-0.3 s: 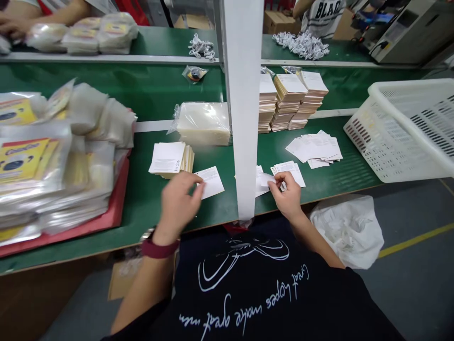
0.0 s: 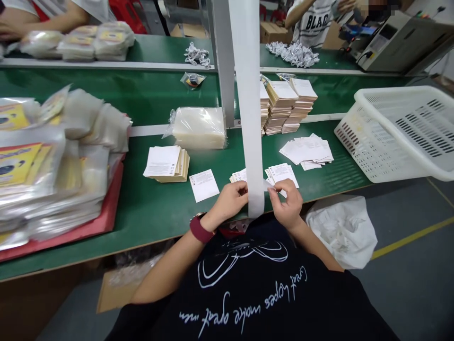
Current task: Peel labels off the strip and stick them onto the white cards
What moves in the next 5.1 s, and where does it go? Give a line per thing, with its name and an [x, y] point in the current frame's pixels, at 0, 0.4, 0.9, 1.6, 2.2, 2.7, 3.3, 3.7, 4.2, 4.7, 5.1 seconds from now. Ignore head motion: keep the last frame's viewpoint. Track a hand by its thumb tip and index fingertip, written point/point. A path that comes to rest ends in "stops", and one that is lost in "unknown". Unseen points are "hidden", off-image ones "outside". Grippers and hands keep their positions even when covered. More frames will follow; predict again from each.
long white label strip: [251, 133] [252, 129] [246, 132] [256, 130] [287, 131] [288, 136] [288, 137] [289, 136] [287, 137] [285, 131] [282, 128]
small white label: [267, 187] [279, 197] [284, 201] [270, 185] [253, 189] [251, 189] [249, 189] [249, 190] hidden hidden hidden
left hand: [254, 193]/[251, 201] [278, 206]/[274, 202] [282, 201]/[270, 204] [251, 210]/[248, 199] [245, 211]/[246, 198] [245, 211]/[246, 199] [246, 212]/[248, 196] [246, 211]/[248, 196] [245, 211]/[250, 195] [247, 210]/[249, 191] [247, 208]/[249, 191]
right hand: [273, 191]/[272, 192] [282, 193]/[283, 195] [291, 198]/[291, 202] [271, 183]/[273, 184] [256, 186]/[260, 186] [254, 186]/[258, 186] [253, 185]/[257, 188] [254, 186]/[257, 189] [265, 177]/[271, 178] [256, 179]/[260, 177] [252, 179]/[258, 175]

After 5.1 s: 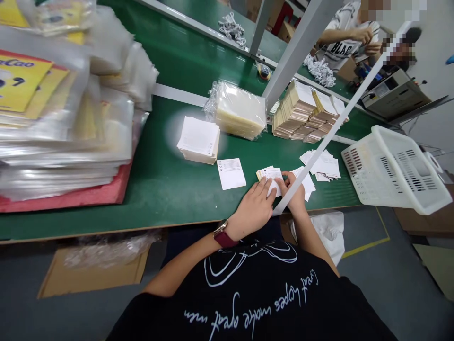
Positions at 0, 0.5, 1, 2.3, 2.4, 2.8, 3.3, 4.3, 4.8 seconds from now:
long white label strip: [328, 139] [317, 140] [303, 132] [278, 149] [284, 156] [316, 140] [312, 146] [333, 158] [310, 154]
white printed card: [275, 180] [281, 180] [320, 183] [330, 256] [331, 256] hidden hidden hidden hidden
left hand: [270, 205]/[276, 189] [285, 218]/[277, 204] [279, 211]/[276, 204] unknown
right hand: [277, 177]/[279, 175] [283, 178]/[284, 181] [319, 178]/[321, 172] [305, 229]/[301, 228] [305, 225]/[300, 224] [284, 227]/[280, 229] [291, 216]/[294, 202] [296, 213]/[297, 206] [312, 219]/[313, 222]

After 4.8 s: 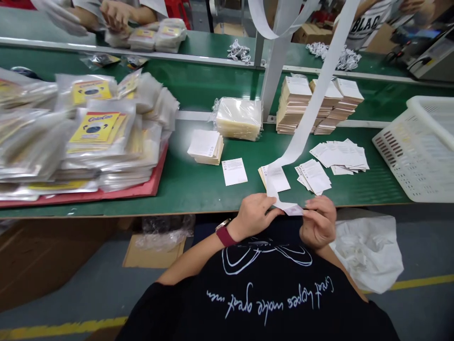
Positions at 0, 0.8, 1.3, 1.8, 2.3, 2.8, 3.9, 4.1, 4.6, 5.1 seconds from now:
long white label strip: [298, 142] [290, 142] [282, 139] [279, 136] [287, 138] [284, 137] [282, 140] [284, 137] [300, 147] [277, 144]
small white label: [294, 208] [278, 179] [275, 180] [276, 183] hidden hidden hidden hidden hidden hidden
white printed card: [277, 178] [277, 178] [277, 178] [277, 178] [278, 174] [283, 174] [318, 176] stops
small white label: hidden hidden hidden hidden hidden hidden hidden hidden [277, 192] [281, 179]
left hand: [285, 211]/[276, 203] [266, 186]/[263, 179] [268, 188]/[264, 181] [269, 189]/[272, 181] [269, 190]/[271, 180] [270, 189]/[269, 180] [262, 171]/[261, 166] [273, 196]/[271, 183] [271, 191]/[264, 199] [262, 194]/[265, 195]
right hand: [307, 210]/[304, 212] [283, 175]/[282, 177] [281, 176]/[280, 178] [282, 173]/[287, 166] [282, 171]/[287, 174] [290, 170]/[286, 170] [272, 197]/[270, 193] [277, 195]/[274, 191] [285, 191]/[282, 194] [288, 172]/[287, 172]

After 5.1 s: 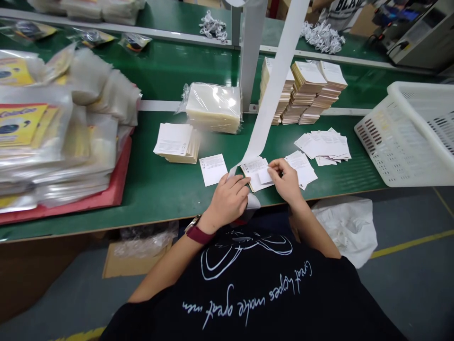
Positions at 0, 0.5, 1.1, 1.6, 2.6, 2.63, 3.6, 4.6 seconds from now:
long white label strip: [258, 138] [262, 138] [261, 138] [259, 138] [243, 139] [243, 136] [242, 130] [243, 131]
small white label: [265, 176] [259, 178] [257, 182] hidden hidden hidden hidden hidden
white printed card: [258, 172] [258, 172] [258, 172] [258, 174] [301, 169] stops
small white label: hidden hidden hidden hidden [248, 196] [250, 196] [262, 181] [260, 181]
left hand: [245, 194]/[249, 195] [245, 195]/[256, 185] [245, 195]/[256, 185] [245, 195]/[257, 185] [238, 189]/[244, 178] [239, 190]/[246, 179] [248, 199]/[252, 199] [246, 200]/[254, 192]
right hand: [272, 169]/[271, 168] [263, 170]/[263, 170] [261, 172]/[261, 171] [263, 169]/[269, 172] [255, 200]/[250, 196] [256, 199]/[252, 196] [266, 175]/[264, 177] [263, 169]/[268, 173]

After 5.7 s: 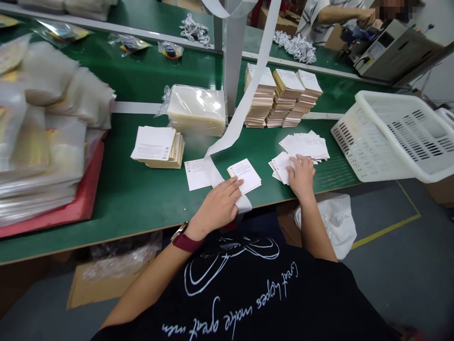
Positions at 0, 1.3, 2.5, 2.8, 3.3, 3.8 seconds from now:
long white label strip: [233, 133] [230, 128] [226, 127] [223, 127] [230, 129] [236, 133]
small pile of white cards: [282, 169] [281, 179] [270, 189] [280, 180] [305, 143] [302, 145]
left hand: [233, 202]/[242, 196] [228, 200]/[237, 199] [227, 199]/[236, 199] [226, 198]/[236, 198] [224, 193]/[232, 196] [221, 196]/[234, 184]
right hand: [288, 166]/[288, 158] [271, 210]/[268, 177] [282, 204]/[267, 182] [292, 188]/[284, 171] [282, 157]/[295, 139] [240, 199]/[238, 195]

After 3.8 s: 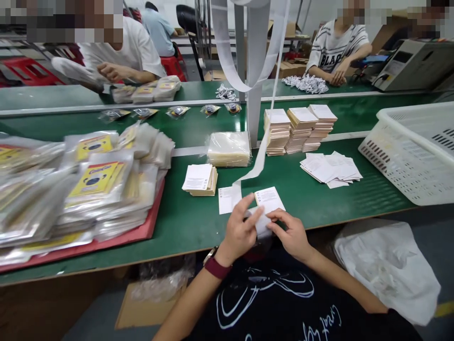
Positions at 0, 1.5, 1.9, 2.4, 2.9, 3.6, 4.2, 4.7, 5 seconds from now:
long white label strip: [260, 163] [266, 163] [268, 162] [271, 163] [267, 167] [271, 165] stops
small white label: [262, 224] [269, 209] hidden hidden hidden hidden hidden hidden hidden
white printed card: [270, 201] [270, 201] [269, 201] [282, 196] [289, 193] stops
small white label: hidden hidden hidden hidden [267, 219] [286, 212] [273, 209] stops
left hand: [250, 220]/[261, 208] [257, 223]/[265, 222] [258, 224]/[266, 222] [262, 222]/[267, 222] [258, 214]/[257, 222] [261, 222]/[265, 223] [265, 227]/[269, 228] [263, 227]/[268, 228] [260, 227]/[270, 223]
right hand: [268, 223]/[265, 219] [274, 200]/[275, 194] [272, 199]/[278, 198] [287, 193]/[287, 198] [272, 220]/[268, 212] [295, 210]/[293, 211] [278, 202]/[278, 204] stops

